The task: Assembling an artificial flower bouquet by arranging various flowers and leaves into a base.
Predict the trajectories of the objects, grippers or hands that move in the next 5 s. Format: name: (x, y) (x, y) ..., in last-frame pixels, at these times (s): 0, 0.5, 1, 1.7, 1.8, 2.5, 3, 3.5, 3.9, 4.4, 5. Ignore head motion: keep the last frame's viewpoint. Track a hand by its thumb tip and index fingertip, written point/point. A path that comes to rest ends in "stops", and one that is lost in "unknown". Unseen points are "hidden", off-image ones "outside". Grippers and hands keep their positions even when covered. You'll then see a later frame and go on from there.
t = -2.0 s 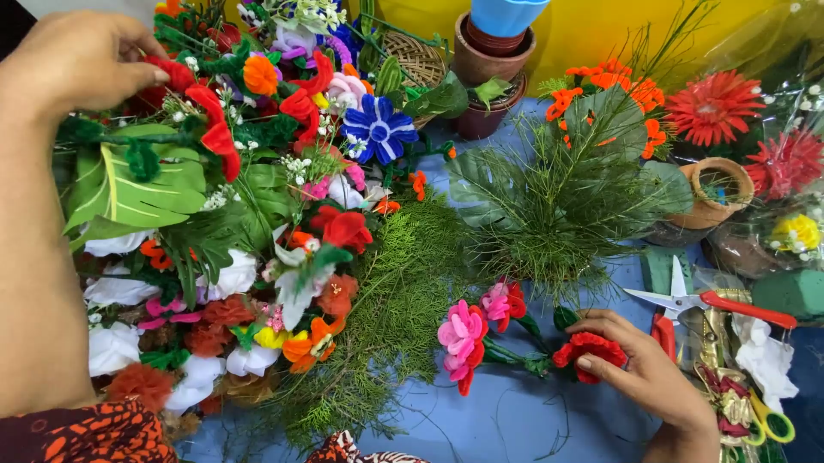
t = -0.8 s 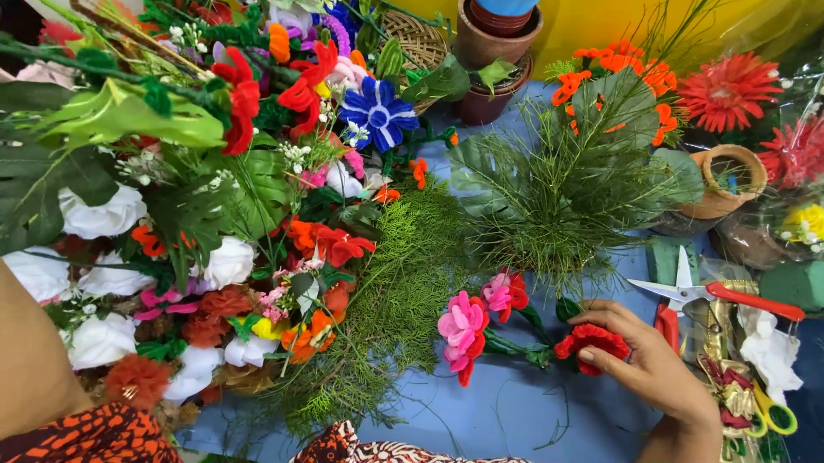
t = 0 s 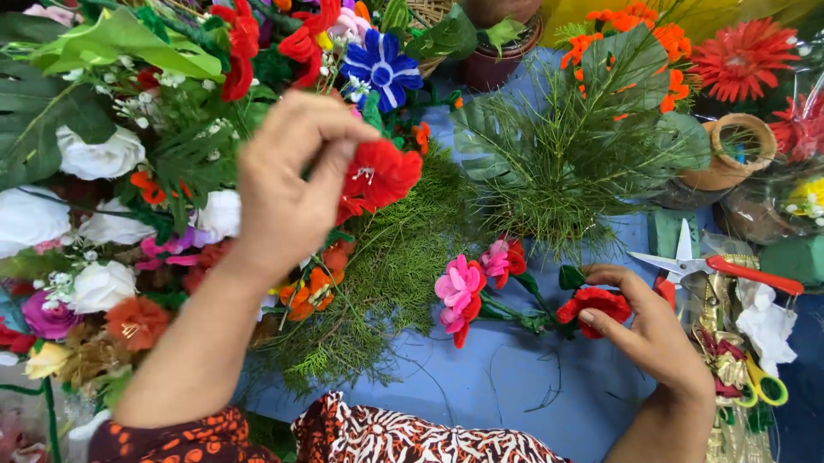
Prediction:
red pipe-cleaner lily with pointed petals: (343, 196) (343, 196) (343, 196) (302, 162) (302, 157) (450, 250) (588, 288) (547, 228) (516, 191) (489, 169) (536, 235)
small red flower with dark green leaves: (594, 310) (590, 309) (636, 297) (595, 302) stops
round red flower with fuzzy green stem: (376, 177) (424, 255) (420, 248) stops
left hand: (353, 141)/(372, 144) (398, 211)/(404, 199) (360, 249)/(323, 234) (332, 201)/(324, 172) (335, 197)/(321, 166) (465, 278)/(464, 256) (580, 302)/(580, 283) (548, 269)/(549, 241) (547, 233)/(540, 212) (525, 206)/(522, 187) (535, 265)/(532, 254)
right hand: (587, 311)/(586, 283) (583, 313)/(583, 286) (630, 302)/(627, 273) (623, 301)/(628, 279) (614, 303)/(619, 282) (578, 314)/(573, 294) (564, 319)/(557, 300) (554, 301)/(544, 294) (573, 294)/(555, 278) (573, 305)/(568, 277) (573, 292)/(554, 285)

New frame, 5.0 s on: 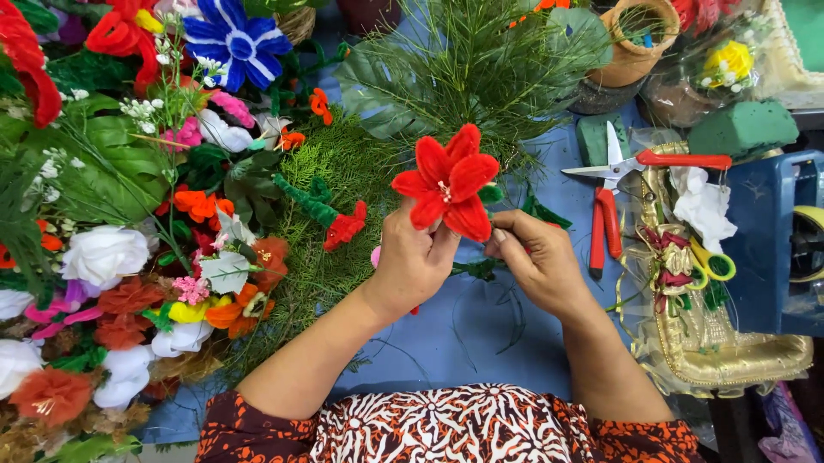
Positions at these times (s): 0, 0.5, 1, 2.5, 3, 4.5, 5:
red pipe-cleaner lily with pointed petals: (447, 184) (474, 210) (542, 305) (419, 161) (405, 143) (496, 237) (504, 214)
left hand: (451, 215)/(446, 205) (465, 226)/(463, 232) (512, 268)/(521, 247) (461, 196)/(470, 191) (444, 178)/(450, 172) (472, 236)/(479, 243) (472, 231)/(471, 240)
right hand: (500, 231)/(481, 229) (501, 232)/(487, 236) (493, 232)/(486, 233) (492, 242)/(479, 243) (512, 259)/(492, 249) (507, 234)/(497, 229) (508, 234)/(501, 234)

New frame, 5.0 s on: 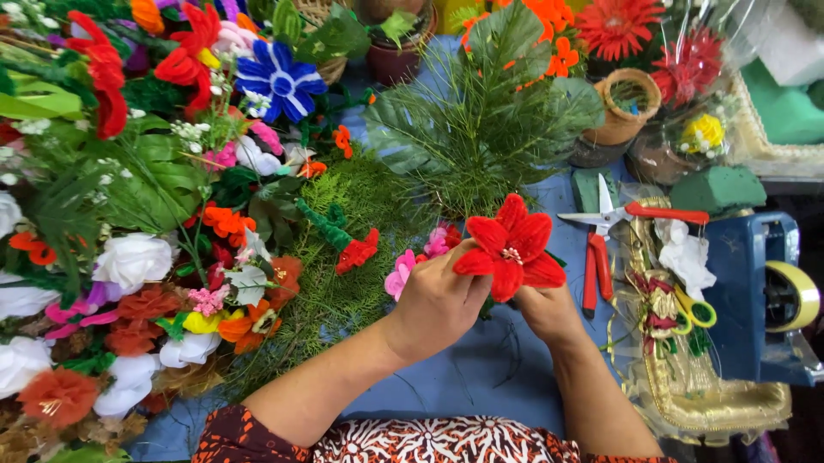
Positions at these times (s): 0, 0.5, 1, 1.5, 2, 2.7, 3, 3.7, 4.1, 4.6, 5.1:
red pipe-cleaner lily with pointed petals: (511, 250) (522, 243) (534, 250) (500, 167) (481, 161) (461, 151) (501, 160) (555, 133) (525, 146) (506, 160) (497, 157)
left hand: (487, 259)/(486, 267) (489, 265)/(484, 268) (498, 265)/(498, 245) (473, 216)/(460, 205) (465, 198)/(457, 197) (452, 184)/(443, 184) (486, 189)/(479, 180) (456, 177)/(465, 159) (458, 209)/(457, 203) stops
right hand: (511, 270)/(504, 269) (513, 273)/(507, 275) (506, 278)/(500, 279) (466, 237)/(462, 231) (458, 225)/(461, 224) (473, 209)/(472, 184) (492, 203)/(503, 167) (501, 149)/(504, 140) (494, 154)/(492, 146) (477, 161)/(484, 161) (487, 167)/(501, 176)

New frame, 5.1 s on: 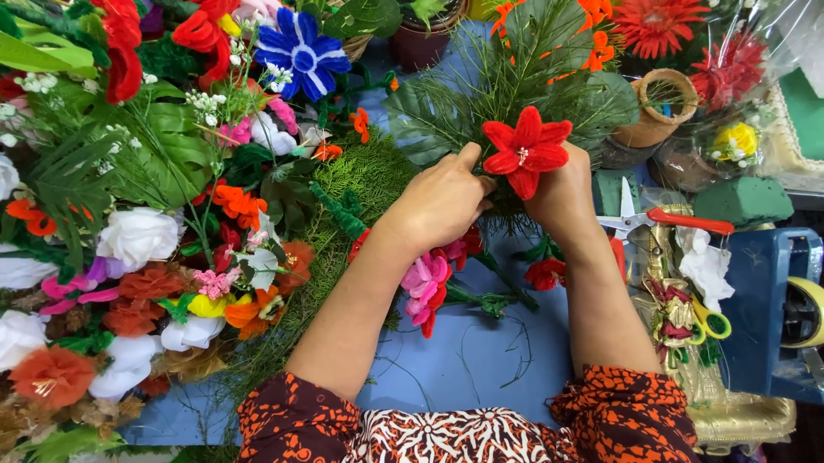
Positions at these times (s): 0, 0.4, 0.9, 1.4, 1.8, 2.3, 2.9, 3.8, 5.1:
red pipe-cleaner lily with pointed petals: (525, 152) (514, 157) stops
bouquet base with green leaves and pine sprigs: (510, 108) (510, 108) (510, 108) (510, 108) (510, 108) (510, 108) (516, 103) (513, 103) (531, 110)
left hand: (486, 208)/(479, 198) (488, 208)/(480, 197) (492, 206)/(477, 189) (502, 161)/(502, 128) (511, 158)/(503, 146) (511, 151)/(506, 149) (503, 148)/(499, 142) (502, 152)/(497, 148) (450, 118)/(425, 118)
right hand: (514, 161)/(528, 171) (513, 165)/(528, 179) (509, 166)/(522, 169) (517, 167)/(505, 146) (510, 158)/(513, 154) (511, 158)/(515, 154) (514, 158)/(517, 153) (506, 157)/(513, 158) (561, 153)/(560, 124)

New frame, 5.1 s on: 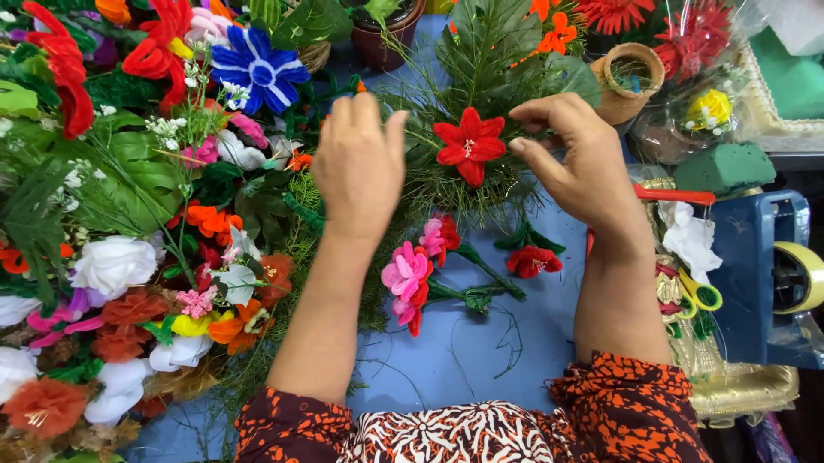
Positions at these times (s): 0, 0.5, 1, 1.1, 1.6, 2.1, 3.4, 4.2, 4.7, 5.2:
left hand: (407, 117)/(383, 118) (416, 128)/(410, 113) (418, 134)/(414, 125) (420, 133)/(419, 124) (419, 136)/(422, 119) (431, 124)/(437, 124) (415, 131)/(387, 151) (429, 197)/(419, 169) (409, 168)/(424, 133) (421, 176)/(409, 160)
right hand: (519, 140)/(514, 111) (542, 115)/(554, 84) (511, 125)/(532, 77) (511, 125)/(529, 79) (511, 126)/(528, 77) (511, 128)/(526, 79) (561, 121)/(574, 66) (474, 200)/(461, 179) (478, 199)/(471, 177) (477, 202)/(470, 175)

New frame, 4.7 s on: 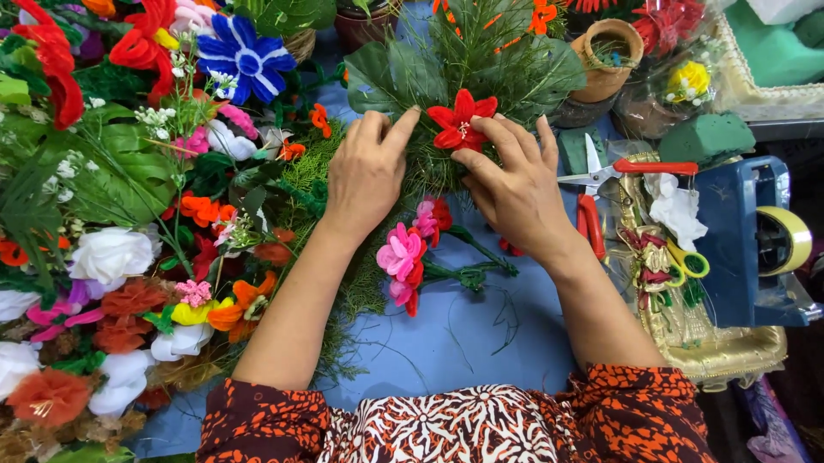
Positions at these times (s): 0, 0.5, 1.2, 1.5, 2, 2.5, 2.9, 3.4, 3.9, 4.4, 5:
small red flower with dark green leaves: (511, 246) (511, 246) (511, 246) (511, 246) (527, 233) (554, 220) (531, 236) (542, 248) (566, 211) (550, 211) (530, 231)
round red flower with fuzzy green stem: (363, 215) (363, 215) (363, 215) (363, 215) (363, 215) (363, 215) (363, 215) (363, 215) (360, 223) (359, 198) (336, 138)
left hand: (397, 150)/(411, 113) (410, 157)/(398, 141) (428, 173)/(417, 137) (424, 171)/(418, 139) (421, 203)/(433, 177) (507, 260)/(507, 215) (513, 258)/(504, 207) (526, 277)/(523, 229) (329, 227)/(358, 217) (330, 212)/(358, 185) (358, 167)/(361, 125)
right hand: (466, 176)/(459, 154) (466, 180)/(458, 153) (505, 166)/(491, 134) (556, 152)/(551, 140) (541, 229)/(524, 212) (554, 211)/(551, 187) (545, 232)/(537, 207) (559, 238)/(543, 220) (573, 194)/(564, 183) (558, 196)/(550, 181) (542, 213)/(537, 198)

